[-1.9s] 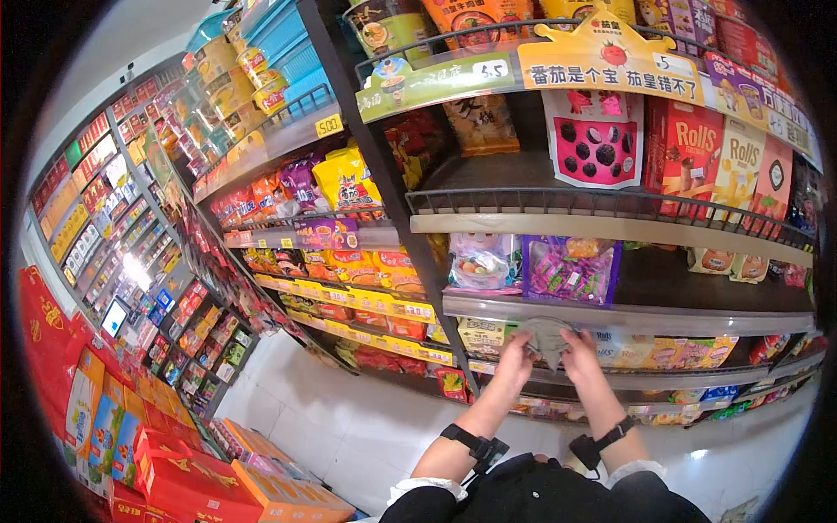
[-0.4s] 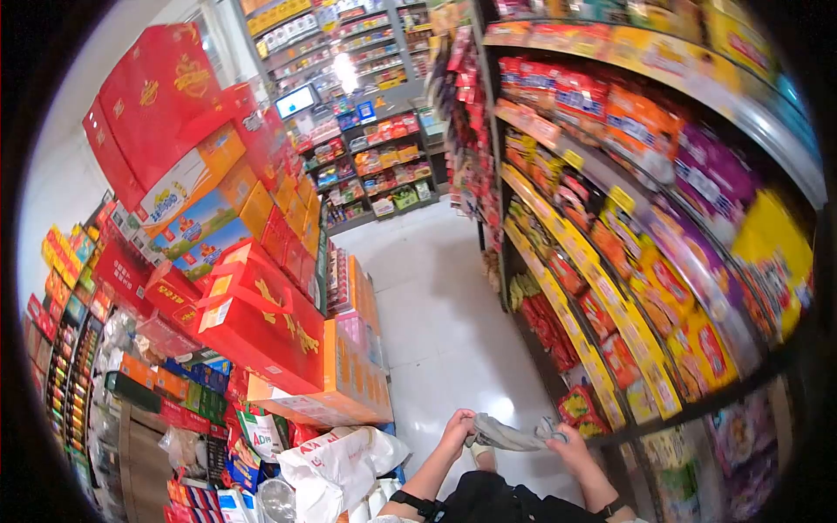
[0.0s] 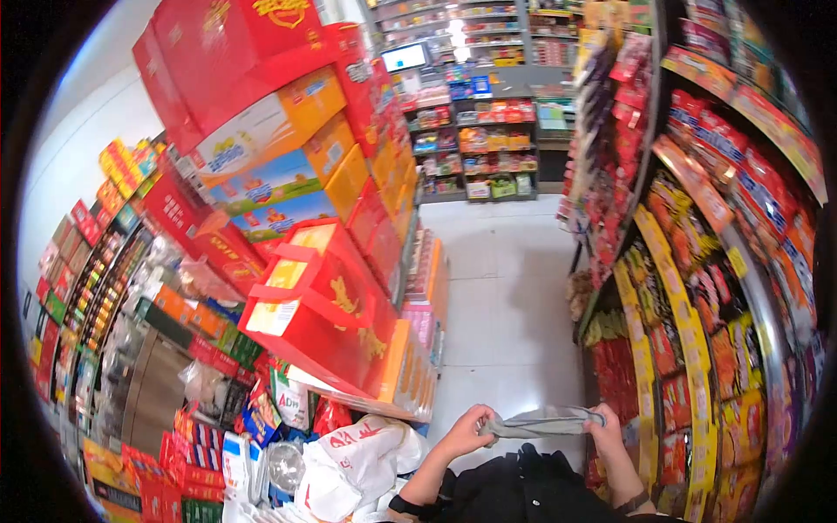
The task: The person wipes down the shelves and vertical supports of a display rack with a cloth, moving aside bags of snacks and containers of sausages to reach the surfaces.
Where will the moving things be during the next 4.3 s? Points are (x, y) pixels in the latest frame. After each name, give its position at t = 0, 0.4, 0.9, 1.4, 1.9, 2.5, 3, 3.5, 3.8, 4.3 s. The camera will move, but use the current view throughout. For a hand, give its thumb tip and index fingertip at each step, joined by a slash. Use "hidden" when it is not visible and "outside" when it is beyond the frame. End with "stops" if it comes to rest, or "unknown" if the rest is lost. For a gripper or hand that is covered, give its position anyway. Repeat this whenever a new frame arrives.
grey cleaning cloth: (543, 422) (482, 354) (487, 263) (529, 218) (538, 182) (548, 135) (547, 116) (565, 112) (591, 121) (612, 124)
left hand: (491, 435)/(492, 420) (452, 386)/(439, 383) (494, 267)/(492, 247) (510, 205)/(515, 196) (525, 160)/(530, 157) (538, 108)/(543, 107) (544, 93)/(547, 92) (568, 95)/(573, 93) (598, 105)/(602, 107) (621, 120)/(626, 124)
right hand: (583, 423)/(592, 421) (515, 338)/(514, 316) (498, 291)/(475, 269) (547, 241)/(544, 232) (544, 207)/(548, 203) (549, 162)/(552, 159) (542, 136)/(550, 139) (556, 127)/(564, 132) (583, 134)/(588, 138) (602, 127)/(607, 129)

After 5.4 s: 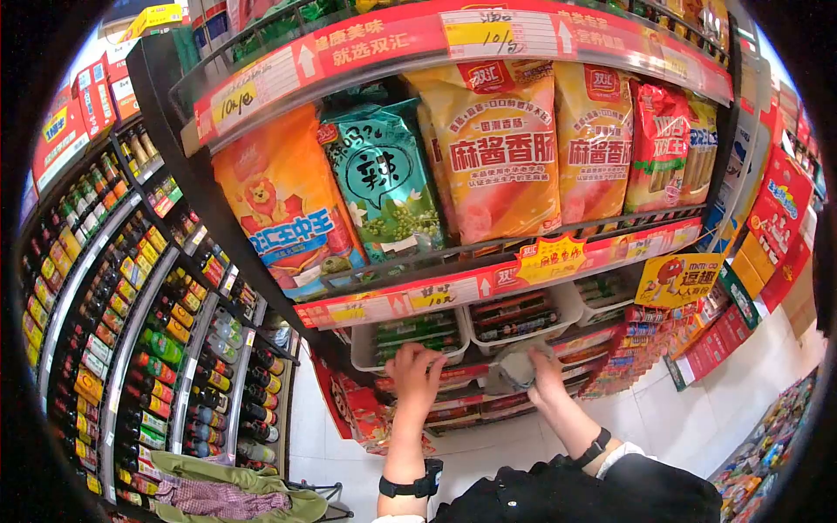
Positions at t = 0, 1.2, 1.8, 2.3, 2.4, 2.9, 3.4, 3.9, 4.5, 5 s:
grey cleaning cloth: (511, 370) (477, 378) (583, 343) (560, 350) (555, 352) (503, 373) (586, 333) (552, 304) (463, 352) (390, 325)
right hand: (531, 349)/(531, 343) (474, 381)/(487, 359) (579, 350)/(592, 328) (558, 366)/(568, 336) (553, 369)/(563, 339) (502, 392)/(507, 360) (589, 335)/(619, 292) (547, 305)/(565, 272) (480, 343)/(467, 304) (402, 311)/(369, 271)

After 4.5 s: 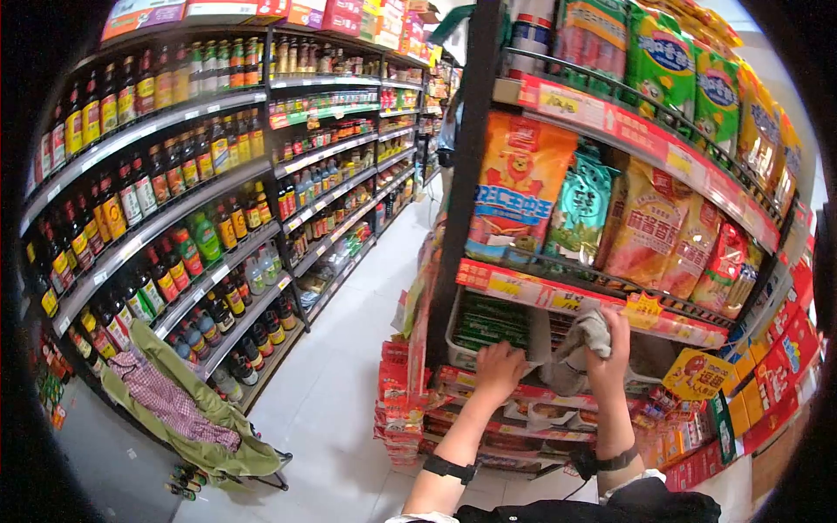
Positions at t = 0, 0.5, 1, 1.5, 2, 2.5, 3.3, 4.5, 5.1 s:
grey cleaning cloth: (579, 346) (552, 303) (548, 303) (531, 299) (563, 311) (603, 317) (602, 326) (654, 345) (682, 327)
left hand: (523, 366)/(520, 360) (522, 365)/(521, 360) (522, 366)/(520, 358) (525, 367)/(522, 351) (521, 371)/(516, 360) (524, 366)/(519, 363) (521, 368)/(517, 364) (637, 313)/(655, 284) (633, 302)/(641, 292)
right hand: (590, 345)/(601, 310) (560, 298)/(562, 258) (545, 281)/(551, 260) (537, 278)/(536, 245) (571, 282)/(574, 266) (609, 283)/(607, 263) (620, 302)/(620, 287) (660, 329)/(662, 283) (690, 320)/(699, 298)

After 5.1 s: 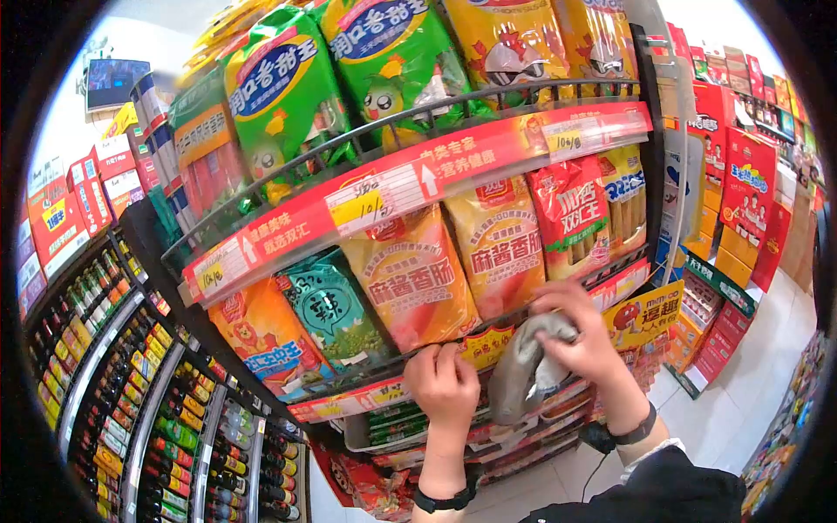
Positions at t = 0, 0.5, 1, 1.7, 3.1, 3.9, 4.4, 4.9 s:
grey cleaning cloth: (527, 358) (563, 305) (555, 323) (634, 280) (651, 135) (467, 128) (321, 178) (235, 225)
left hand: (455, 357)/(455, 345) (428, 369)/(426, 347) (424, 368)/(421, 352) (417, 371)/(419, 359) (419, 374)/(421, 368) (423, 367)/(425, 363) (425, 373)/(423, 369) (429, 395)/(425, 383)
right hand: (543, 336)/(538, 307) (556, 305)/(558, 283) (545, 336)/(537, 309) (635, 267)/(641, 246) (643, 91)/(632, 61) (479, 124)/(450, 98) (338, 171)/(310, 157) (244, 213)/(221, 205)

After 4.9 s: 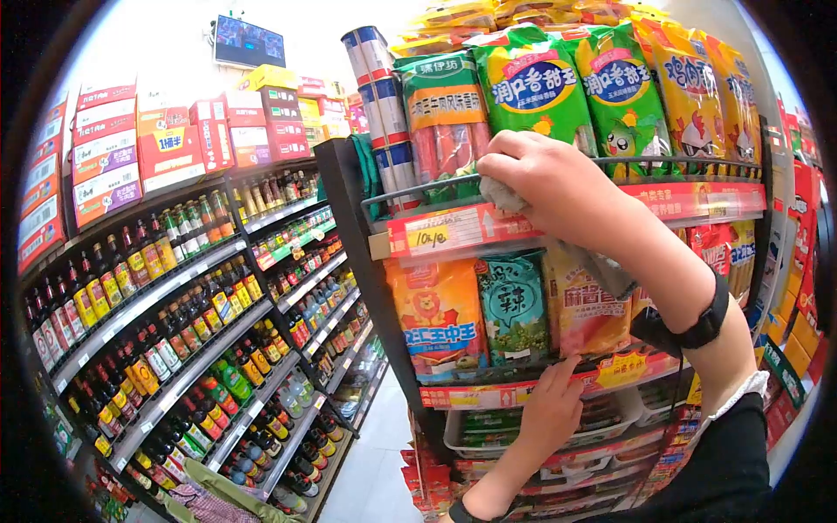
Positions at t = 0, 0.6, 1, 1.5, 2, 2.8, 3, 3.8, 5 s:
grey cleaning cloth: (504, 196) (349, 226) (309, 253) (375, 358) (320, 368) (349, 157) (355, 169) (348, 206) (383, 328)
left hand: (574, 398)/(578, 386) (573, 397)/(576, 386) (574, 403)/(579, 384) (467, 427)/(464, 424) (378, 370)/(325, 355) (340, 136)/(338, 125) (361, 137)/(330, 128) (326, 166)/(316, 163) (363, 307)/(349, 299)
right hand: (514, 189)/(496, 174) (368, 225)/(347, 215) (333, 272)/(316, 266) (352, 321)/(320, 307) (355, 374)/(329, 327) (624, 388)/(616, 359) (612, 396)/(600, 372) (574, 405)/(563, 393) (597, 402)/(580, 399)

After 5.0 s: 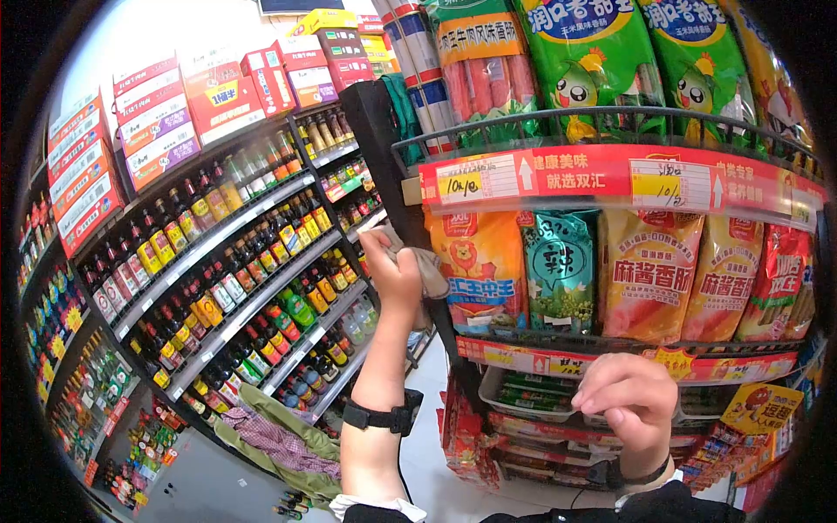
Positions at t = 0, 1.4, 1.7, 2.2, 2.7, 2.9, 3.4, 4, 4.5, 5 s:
grey cleaning cloth: (418, 275) (499, 459) (495, 425) (457, 374) (468, 397) (472, 397) (525, 410) (563, 419) (568, 433) (567, 417)
left hand: (400, 252)/(386, 243) (500, 456)/(487, 436) (485, 433)/(478, 410) (465, 391)/(455, 371) (479, 411)/(469, 391) (483, 418)/(474, 392) (531, 431)/(528, 406) (568, 434)/(565, 410) (578, 407)/(584, 389) (589, 371)/(600, 354)
right hand: (605, 417)/(587, 408) (492, 479)/(488, 461) (509, 458)/(508, 433) (517, 475)/(510, 465) (516, 482)/(508, 473) (515, 485)/(508, 477) (526, 490)/(520, 483) (567, 494)/(562, 489) (633, 497)/(630, 492) (653, 490)/(650, 486)

